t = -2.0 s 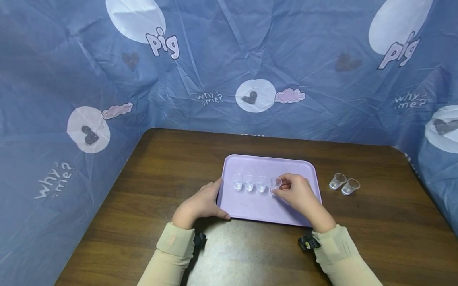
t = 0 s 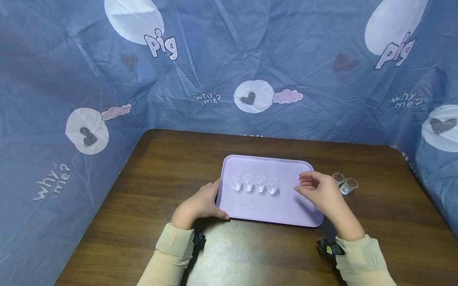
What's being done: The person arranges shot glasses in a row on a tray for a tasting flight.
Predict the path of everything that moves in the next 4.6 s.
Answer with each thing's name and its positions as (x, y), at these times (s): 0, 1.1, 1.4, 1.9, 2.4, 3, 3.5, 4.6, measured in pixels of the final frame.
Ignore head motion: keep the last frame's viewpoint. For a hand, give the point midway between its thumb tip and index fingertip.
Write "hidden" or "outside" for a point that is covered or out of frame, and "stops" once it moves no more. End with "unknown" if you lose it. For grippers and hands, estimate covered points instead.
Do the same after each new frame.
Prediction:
right hand: (292, 180) (340, 177) (346, 178) (345, 182) (340, 184) (339, 186) (342, 185) (336, 180)

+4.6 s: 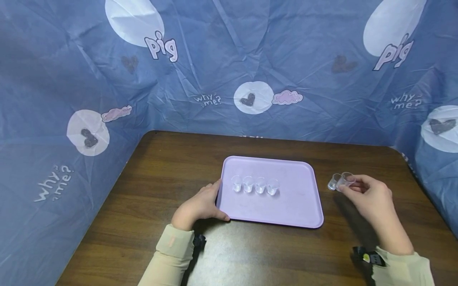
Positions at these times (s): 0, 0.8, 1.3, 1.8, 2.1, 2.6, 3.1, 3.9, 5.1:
clear shot glass: (344, 181) (316, 180) (299, 184) (289, 187) (286, 189) stops
right hand: (336, 181) (307, 180) (293, 185) (283, 187) (282, 188) (281, 189) (281, 188) (293, 182) (332, 173)

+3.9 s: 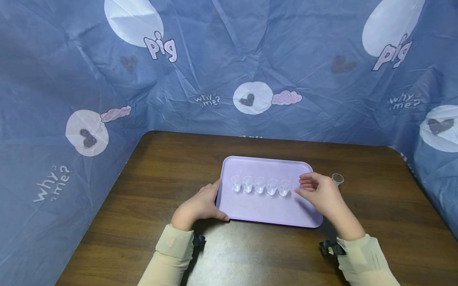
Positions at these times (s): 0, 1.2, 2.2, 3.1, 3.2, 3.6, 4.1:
clear shot glass: (337, 180) (337, 180) (334, 182) (334, 182) (332, 182) (324, 181) (308, 187)
right hand: (292, 182) (331, 173) (328, 179) (326, 181) (325, 180) (317, 180) (302, 185)

